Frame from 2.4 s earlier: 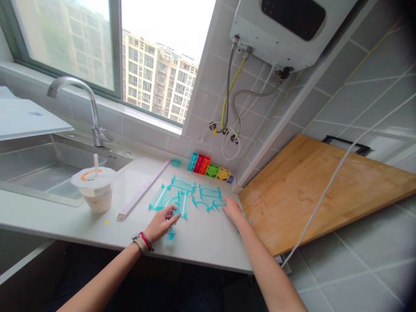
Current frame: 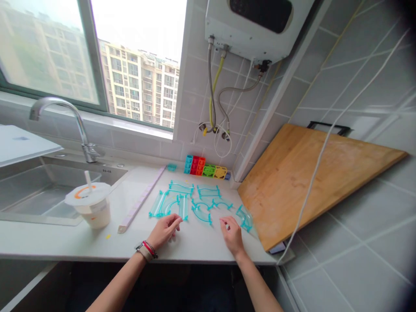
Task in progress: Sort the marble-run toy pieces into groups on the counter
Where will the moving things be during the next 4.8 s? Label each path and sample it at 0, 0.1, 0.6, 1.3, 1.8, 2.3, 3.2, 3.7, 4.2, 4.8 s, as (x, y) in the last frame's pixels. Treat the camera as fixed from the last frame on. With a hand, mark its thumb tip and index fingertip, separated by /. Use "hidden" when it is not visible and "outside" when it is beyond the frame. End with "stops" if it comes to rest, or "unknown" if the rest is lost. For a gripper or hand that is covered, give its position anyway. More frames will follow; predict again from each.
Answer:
teal curved track piece: (245, 221) (245, 221) (245, 221) (245, 221) (245, 227) (245, 230) (228, 224) (225, 219) stops
teal curved track piece: (246, 216) (246, 216) (246, 216) (246, 216) (245, 223) (246, 226) (191, 232) (189, 233) (188, 233) (208, 243)
left hand: (183, 219)/(181, 226) (183, 219)/(181, 226) (183, 219)/(180, 225) (183, 222)/(180, 227) (182, 227)/(179, 231) (186, 229)/(185, 225) (199, 230)/(195, 226) (200, 229)/(194, 226) (199, 229)/(196, 223) (205, 242)/(204, 223)
right hand: (223, 221)/(219, 221) (233, 226)/(229, 224) (244, 228)/(245, 224) (244, 229)/(243, 221) (247, 232)/(247, 230) (246, 231)/(249, 229) (230, 224)/(229, 218) (229, 223)/(232, 214) (233, 224)/(234, 216) (212, 242)/(212, 231)

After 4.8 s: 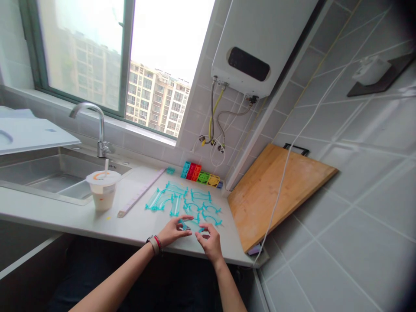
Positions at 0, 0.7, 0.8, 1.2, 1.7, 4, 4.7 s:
lilac snake twist puzzle: (142, 192) (142, 192) (142, 192) (142, 192) (142, 192) (177, 247) (183, 257)
teal curved track piece: (194, 228) (229, 220) (229, 220) (227, 218) (232, 218) stops
left hand: (192, 233)/(193, 219) (190, 226)/(190, 225) (190, 226)/(190, 225) (190, 225)/(190, 225) (191, 227)/(190, 229) unknown
right hand: (198, 234)/(199, 226) (228, 222)/(231, 227) (228, 222)/(230, 226) (228, 227)/(228, 221) (223, 227)/(221, 230) (206, 212)/(201, 223) (193, 238)/(196, 264)

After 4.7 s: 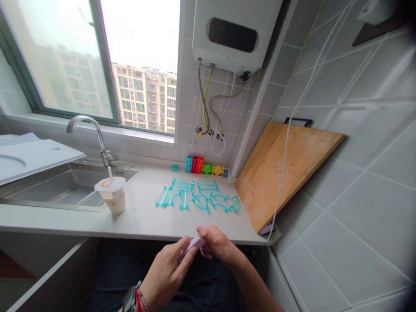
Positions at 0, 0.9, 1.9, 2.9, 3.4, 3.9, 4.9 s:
lilac snake twist puzzle: (195, 244) (194, 250) (184, 287) (191, 236) stops
left hand: (197, 250)/(195, 259) (204, 255)/(196, 265) (192, 274)/(192, 299) (195, 242)/(191, 256) (194, 235)/(195, 254) (199, 247)/(195, 256) (190, 242)/(193, 242)
right hand: (199, 226)/(206, 249) (199, 237)/(209, 254) (189, 262)/(207, 269) (199, 228)/(197, 243) (196, 234)/(192, 239) (198, 239)/(197, 239) (191, 235)/(197, 237)

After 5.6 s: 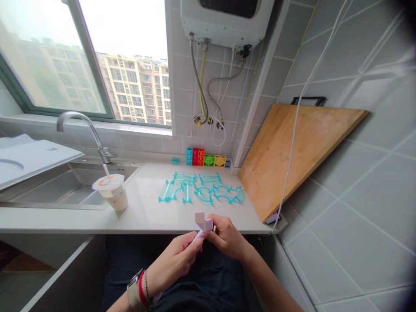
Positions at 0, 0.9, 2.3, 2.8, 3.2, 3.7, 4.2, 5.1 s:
lilac snake twist puzzle: (202, 229) (204, 249) (197, 237) (192, 232) (193, 232) (201, 231) stops
left hand: (204, 238)/(201, 253) (208, 254)/(200, 260) (199, 242)/(198, 236) (189, 239)/(185, 213) (190, 236)/(191, 222) (196, 237)/(199, 226) (194, 238)/(197, 226) (197, 239)/(200, 230)
right hand: (202, 235)/(208, 236) (208, 242)/(206, 239) (189, 253)/(209, 235) (188, 245)/(198, 221) (198, 242)/(203, 224) (211, 230)/(202, 231) (214, 226)/(207, 239) (212, 223)/(207, 244)

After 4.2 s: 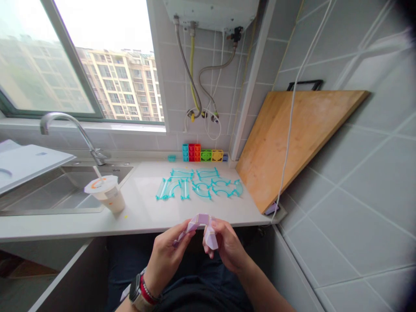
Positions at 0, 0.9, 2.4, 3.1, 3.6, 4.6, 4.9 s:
lilac snake twist puzzle: (202, 225) (202, 228) (202, 234) (201, 226) (204, 227) (203, 230) (198, 234)
left hand: (191, 235)/(194, 223) (194, 236)/(198, 227) (200, 234)/(205, 229) (194, 230)/(198, 233) (198, 232)/(199, 241) (202, 236)/(203, 253) (194, 236)/(194, 248)
right hand: (212, 222)/(204, 236) (209, 219)/(206, 240) (212, 222)/(208, 237) (202, 246)/(206, 221) (203, 235)/(205, 230) (208, 217)/(193, 221) (202, 220)/(187, 240)

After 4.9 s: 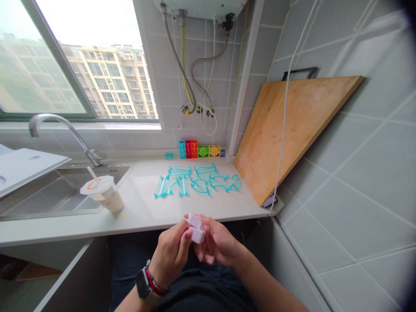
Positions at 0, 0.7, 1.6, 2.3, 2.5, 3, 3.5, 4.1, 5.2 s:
lilac snake twist puzzle: (196, 229) (173, 229) (178, 224) (176, 221) (177, 217) (179, 225) (180, 223) (183, 216) (186, 219)
left hand: (191, 231)/(191, 243) (166, 208)/(181, 225) (173, 206)/(183, 218) (164, 203)/(177, 213) (169, 214)/(178, 206) (181, 229)/(181, 213) (182, 221)/(181, 211) (192, 190)/(191, 195) (192, 208)/(192, 190)
right hand: (199, 216)/(185, 236) (192, 228)/(190, 233) (194, 215)/(190, 226) (191, 209)/(183, 220) (191, 211)/(185, 214) (188, 216)/(184, 232) (187, 216)/(186, 230) (188, 204)/(193, 203) (194, 209)/(193, 195)

